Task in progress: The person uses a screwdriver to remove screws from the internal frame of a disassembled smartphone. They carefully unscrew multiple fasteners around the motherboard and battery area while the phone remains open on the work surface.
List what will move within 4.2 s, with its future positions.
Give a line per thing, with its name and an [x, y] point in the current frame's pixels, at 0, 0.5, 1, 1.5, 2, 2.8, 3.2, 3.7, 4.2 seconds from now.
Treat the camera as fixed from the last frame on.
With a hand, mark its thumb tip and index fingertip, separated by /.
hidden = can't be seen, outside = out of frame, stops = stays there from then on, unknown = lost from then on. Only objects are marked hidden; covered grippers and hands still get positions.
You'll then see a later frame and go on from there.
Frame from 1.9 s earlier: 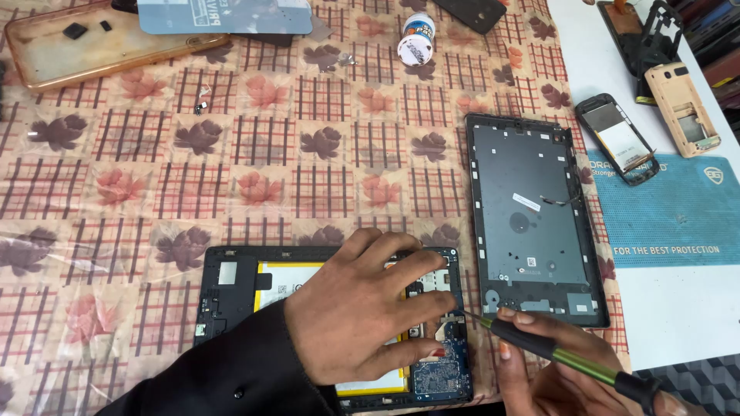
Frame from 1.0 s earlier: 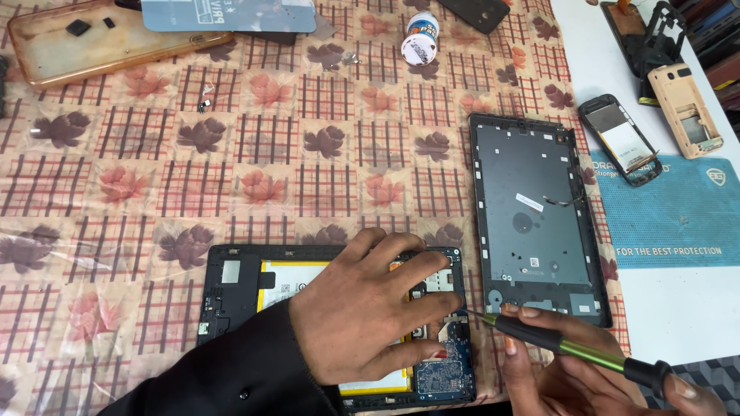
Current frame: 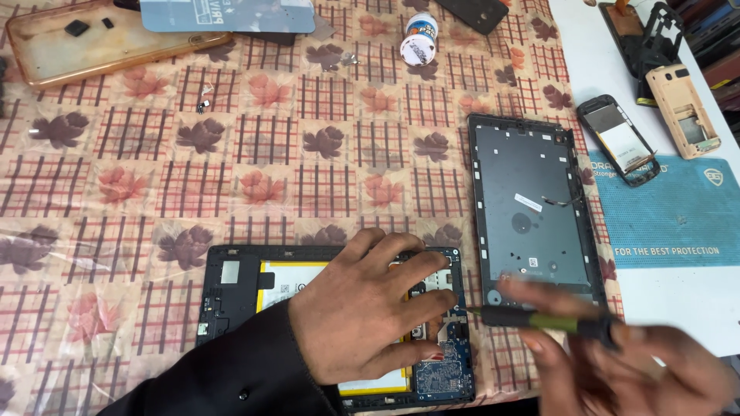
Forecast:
green and black screwdriver: [541, 320] [536, 326] [533, 326] [536, 316] [540, 326] [633, 302] [633, 299] [637, 303] [573, 346]
left hand: [437, 357]/[439, 304] [438, 357]/[439, 305] [437, 356]/[443, 302] [435, 357]/[438, 302] [436, 356]/[440, 301] [429, 407]/[454, 293] [425, 412]/[457, 293] [424, 412]/[457, 291] [429, 413]/[455, 289]
right hand: [584, 312]/[540, 319] [606, 322]/[553, 300] [574, 347]/[532, 319] [606, 327]/[524, 312] [600, 331]/[533, 312] [594, 305]/[650, 285] [604, 294]/[719, 291] [601, 311]/[639, 297] [539, 345]/[554, 328]

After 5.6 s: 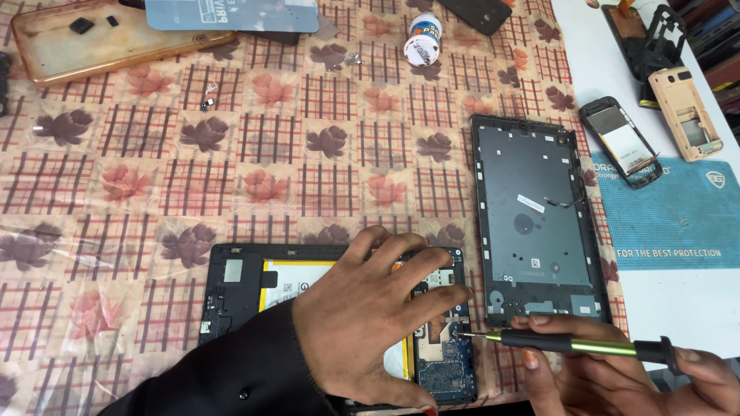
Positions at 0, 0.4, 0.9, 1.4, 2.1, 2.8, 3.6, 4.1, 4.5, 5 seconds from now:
green and black screwdriver: [569, 343] [535, 369] [532, 330] [533, 355] [526, 380] [536, 359] [643, 317] [619, 312] [633, 327] [605, 371]
left hand: outside/[454, 293] [426, 415]/[457, 295] [428, 413]/[457, 292] outside/[458, 294] [424, 411]/[457, 294] outside/[455, 294] outside/[458, 295] outside/[455, 294] outside/[458, 294] [421, 400]/[455, 284]
right hand: [541, 344]/[559, 328] [581, 378]/[535, 352] [620, 338]/[542, 325] [597, 362]/[540, 339] [589, 359]/[509, 334] [604, 364]/[518, 337] [605, 306]/[608, 301] [580, 306]/[602, 287] [590, 313]/[601, 309] [564, 367]/[571, 346]

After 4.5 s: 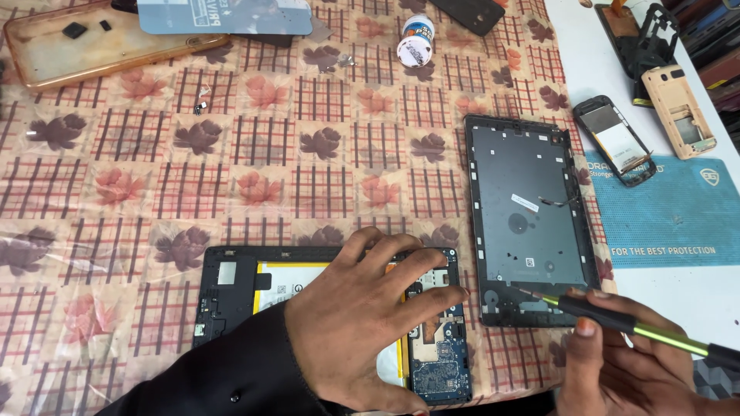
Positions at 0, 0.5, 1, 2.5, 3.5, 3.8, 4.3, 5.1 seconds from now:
green and black screwdriver: [627, 322] [600, 366] [585, 379] [576, 385] [580, 388] [583, 390] [585, 393] [521, 408]
left hand: [421, 415]/[451, 292] [416, 399]/[448, 282] [419, 395]/[448, 282] [416, 409]/[462, 355] [419, 402]/[447, 365] [423, 405]/[444, 363] [425, 404]/[446, 358] [407, 272]/[405, 236]
right hand: [584, 309]/[595, 305] [560, 363]/[567, 342] [543, 378]/[551, 354] [530, 382]/[538, 353] [539, 392]/[544, 362] [538, 386]/[545, 361] [539, 382]/[549, 359] [537, 387]/[522, 367]

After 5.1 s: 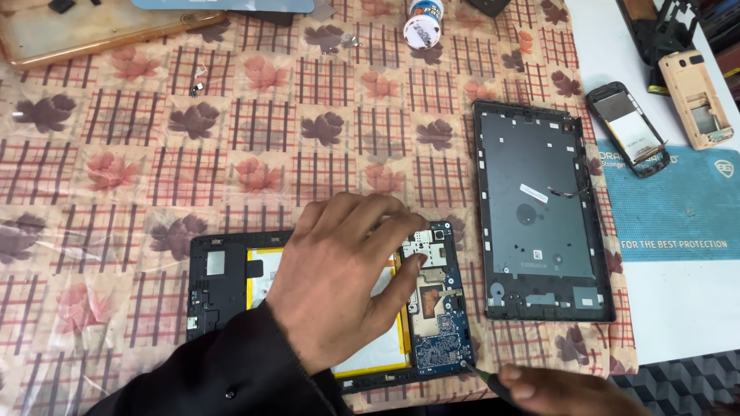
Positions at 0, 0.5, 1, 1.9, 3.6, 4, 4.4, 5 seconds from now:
green and black screwdriver: [520, 400] [537, 401] [532, 402] [536, 393] [627, 299] [619, 341] [540, 358] [538, 359]
right hand: [537, 380]/[522, 360] [527, 396]/[502, 358] [511, 405]/[481, 370] [538, 396]/[528, 362] [595, 292]/[617, 291] [584, 325]/[597, 313] [511, 352]/[526, 329] [513, 348]/[526, 330]

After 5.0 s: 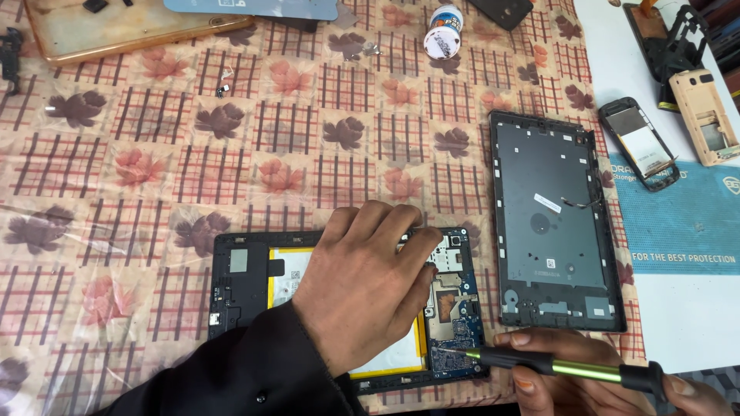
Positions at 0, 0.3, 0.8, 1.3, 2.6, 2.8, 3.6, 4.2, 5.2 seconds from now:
green and black screwdriver: [550, 365] [549, 362] [544, 364] [545, 361] [551, 372] [548, 377] [529, 370] [509, 366] [512, 375]
left hand: [427, 277]/[428, 237] [437, 318]/[444, 255] [427, 346]/[461, 263] [417, 360]/[459, 266] [419, 346]/[462, 255] [417, 345]/[461, 253] [412, 313]/[458, 246] [411, 267]/[434, 236] [418, 269]/[433, 237]
right hand: [525, 354]/[538, 336] [524, 351]/[538, 333] [517, 355]/[527, 335] [520, 352]/[531, 334] [530, 364]/[534, 339] [525, 388]/[516, 350] [530, 388]/[528, 360] [546, 388]/[490, 355] [484, 393]/[492, 364]

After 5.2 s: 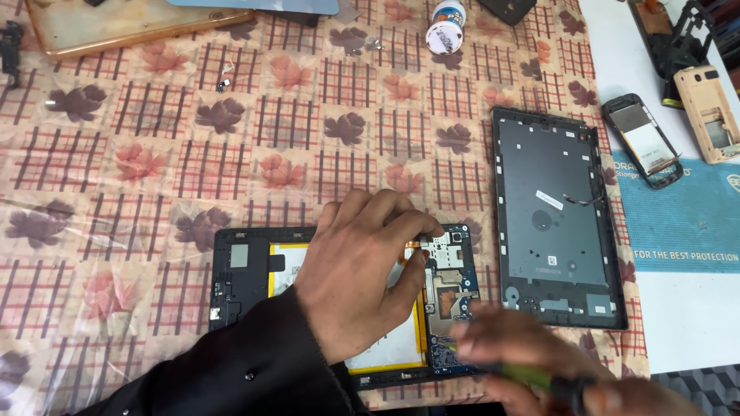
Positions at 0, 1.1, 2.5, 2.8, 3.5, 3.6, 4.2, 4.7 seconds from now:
green and black screwdriver: [509, 370] [524, 387] [631, 306] [564, 300] [524, 274] [527, 275] stops
opened tablet with exposed battery and motherboard: [348, 303] [347, 309] [351, 320] stops
left hand: [415, 265]/[430, 233] [406, 258]/[432, 232] [418, 271]/[436, 248] stops
right hand: [481, 388]/[489, 359] [493, 388]/[500, 347] [588, 293]/[617, 278] [516, 304]/[550, 286] [495, 281]/[601, 275] [499, 280]/[611, 271] [498, 283]/[592, 270] [507, 277]/[603, 271]

